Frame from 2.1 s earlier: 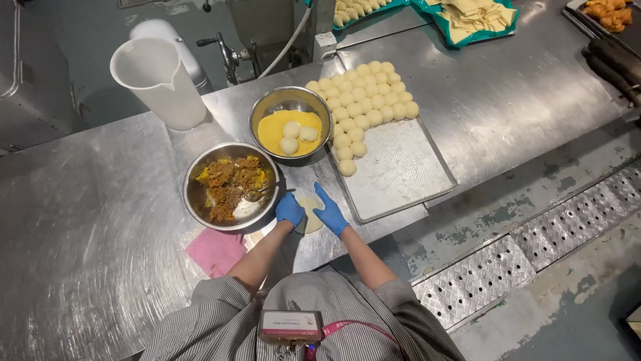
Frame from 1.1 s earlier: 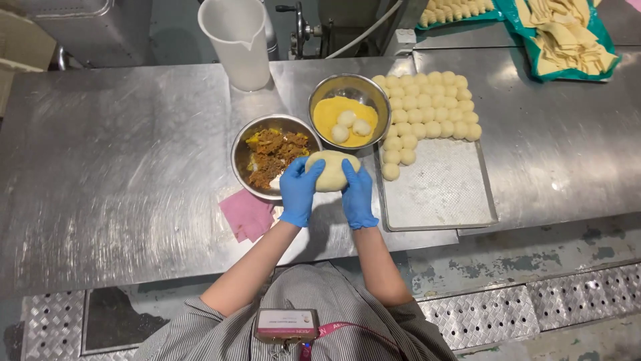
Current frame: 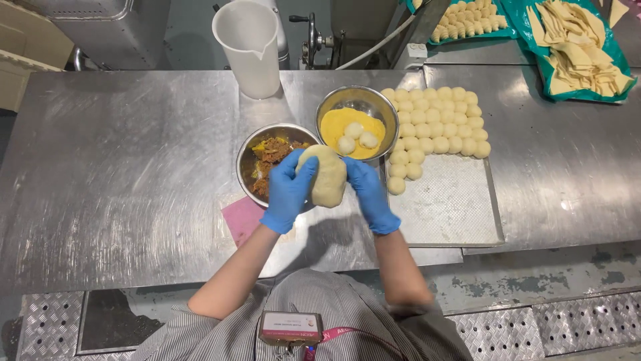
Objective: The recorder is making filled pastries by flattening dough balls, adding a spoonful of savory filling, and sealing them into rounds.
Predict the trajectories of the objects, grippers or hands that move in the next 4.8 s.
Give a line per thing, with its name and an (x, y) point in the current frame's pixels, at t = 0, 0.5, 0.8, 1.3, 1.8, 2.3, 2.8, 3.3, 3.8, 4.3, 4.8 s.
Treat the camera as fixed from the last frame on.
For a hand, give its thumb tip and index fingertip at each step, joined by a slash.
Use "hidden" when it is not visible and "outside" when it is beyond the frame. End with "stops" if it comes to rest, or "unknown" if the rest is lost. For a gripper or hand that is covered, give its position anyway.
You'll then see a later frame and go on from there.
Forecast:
pale dough piece: (324, 174) (312, 194) (313, 178) (260, 212) (255, 217) (256, 212) (255, 211) (255, 212) (256, 212) (255, 212) (255, 172)
metal spoon: (297, 180) (297, 180) (297, 180) (297, 180) (284, 168) (270, 177) (263, 183) (262, 183) (263, 185) (263, 187) (274, 162)
left hand: (315, 162)/(321, 157) (268, 184)/(320, 162) (304, 178)/(316, 170) (246, 211)/(260, 199) (247, 214)/(254, 207) (247, 209)/(253, 202) (244, 210)/(252, 202) (243, 210)/(253, 203) (243, 210)/(254, 204) (242, 209)/(253, 202) (238, 169)/(254, 160)
right hand: (343, 168)/(329, 170) (320, 180)/(323, 165) (332, 138)/(331, 125) (310, 172)/(322, 153) (300, 178)/(303, 178) (279, 185)/(276, 179) (276, 192)/(273, 188) (269, 189)/(273, 192) (272, 189)/(276, 193) (275, 190)/(276, 192) (287, 169)/(287, 165)

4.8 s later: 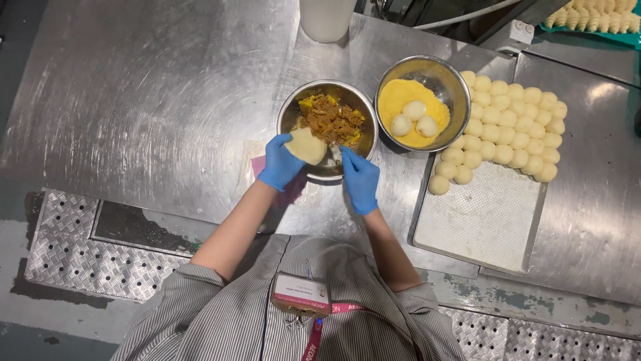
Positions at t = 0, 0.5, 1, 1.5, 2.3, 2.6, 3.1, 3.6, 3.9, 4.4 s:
pale dough piece: (306, 145) (316, 136) (310, 152) (328, 166) (351, 187) (346, 195) (342, 206) (358, 194) (364, 187) (370, 191)
metal spoon: (334, 147) (320, 135) (353, 149) (358, 155) (369, 166) stops
left hand: (289, 138)/(307, 130) (296, 126)/(318, 117) (308, 151)/(310, 136) (322, 167)/(326, 149) (346, 188)/(350, 159) (342, 190)/(353, 170) (344, 194)/(356, 192) (351, 188)/(355, 175) (349, 186)/(346, 169) (360, 182)/(360, 180)
right hand: (343, 156)/(343, 150) (342, 162)/(341, 148) (368, 157)/(372, 157) (355, 183)/(355, 174) (366, 189)/(379, 165) (357, 199)/(357, 185) (355, 209)/(354, 199) (366, 201)/(366, 190) (371, 199)/(373, 190) (371, 204)/(372, 193)

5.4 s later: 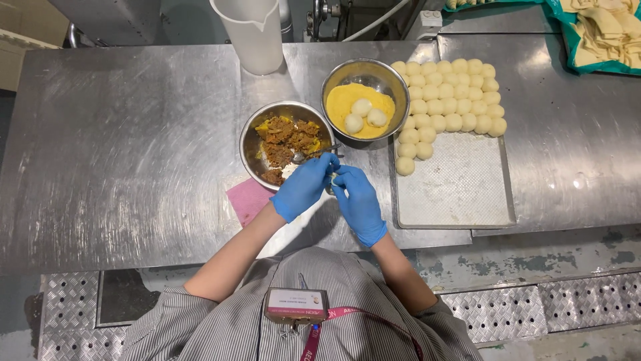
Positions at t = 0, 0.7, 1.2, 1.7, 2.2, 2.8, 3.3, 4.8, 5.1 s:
pale dough piece: (330, 183) (329, 190) (326, 183) (327, 181) (328, 175) (328, 152) (328, 166) (344, 92) (344, 92)
left hand: (331, 178)/(333, 165) (332, 157)/(342, 170) (319, 151)/(332, 162) (320, 149)/(332, 161) (324, 154)/(340, 160) (311, 140)/(322, 136) (326, 155)/(334, 141) (300, 145)/(301, 145) (318, 153)/(323, 157)
right hand: (337, 183)/(338, 178) (339, 181)/(337, 168) (334, 181)/(328, 166) (330, 186)/(327, 170) (334, 173)/(334, 160) (329, 190)/(331, 161) (351, 180)/(348, 170) (368, 101)/(376, 83) (423, 163)/(429, 160)

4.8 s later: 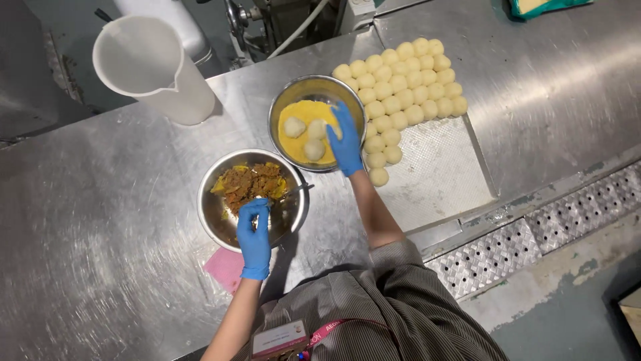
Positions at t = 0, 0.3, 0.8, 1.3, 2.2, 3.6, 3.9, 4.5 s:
pale dough piece: (379, 176) (379, 176) (338, 218) (328, 227) stops
left hand: (267, 211)/(268, 209) (288, 212)/(295, 212) (328, 224)/(326, 210) (325, 247)/(328, 228) (326, 240)/(328, 210) (327, 252)/(326, 239) (326, 242)/(325, 218) (329, 232)/(329, 210)
right hand: (324, 132)/(327, 112) (396, 167)/(401, 162) (351, 218)/(358, 215) (335, 241)/(334, 225) (337, 233)/(329, 208) (342, 263)/(333, 237) (334, 245)/(334, 222) (331, 232)/(330, 208)

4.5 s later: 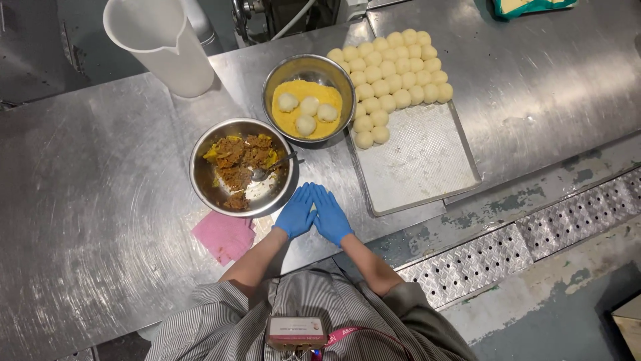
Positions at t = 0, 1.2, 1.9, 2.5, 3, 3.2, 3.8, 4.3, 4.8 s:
pale dough piece: (312, 205) (308, 202) (326, 205) (311, 181) (312, 198) (305, 193) (298, 195) (306, 237) (288, 193)
left hand: (314, 209)/(315, 187) (304, 208)/(304, 203) (309, 199)/(303, 191) (296, 174)/(300, 166) (307, 193)/(313, 185) (297, 185)/(296, 171) (288, 189)/(292, 177) (205, 241)/(255, 245) (282, 191)/(290, 174)
right hand: (317, 209)/(316, 185) (305, 212)/(306, 194) (323, 206)/(322, 199) (313, 163)/(311, 168) (315, 177)/(311, 161) (328, 169)/(306, 171) (328, 177)/(309, 180) (319, 188)/(327, 185) (286, 170)/(289, 176)

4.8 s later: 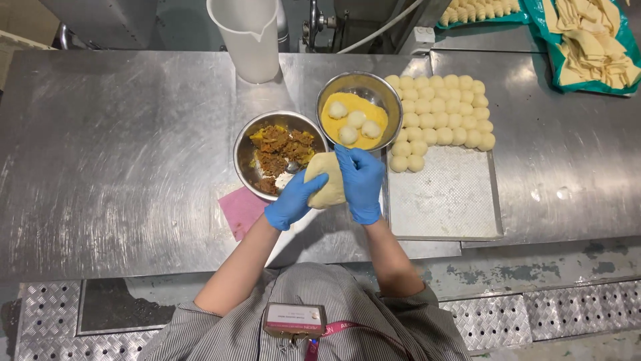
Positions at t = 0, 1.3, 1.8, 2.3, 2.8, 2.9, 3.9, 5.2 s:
pale dough piece: (325, 180) (253, 212) (253, 214) (253, 213) (255, 211) (249, 213) (252, 162) (242, 169)
metal spoon: (296, 165) (285, 153) (258, 174) (267, 177) (266, 188) (268, 188) (248, 158) (284, 160)
left hand: (321, 177)/(331, 164) (240, 209)/(250, 199) (242, 212)/(253, 202) (240, 215)/(252, 200) (240, 213)/(254, 199) (235, 213)/(248, 198) (234, 162)/(251, 149) (234, 170)/(236, 154)
right hand: (332, 158)/(332, 165) (310, 165)/(309, 162) (282, 186)/(276, 180) (288, 185)/(280, 180) (287, 191)/(285, 187) (290, 191)/(287, 189) (284, 180)/(273, 169) (302, 158)/(298, 143)

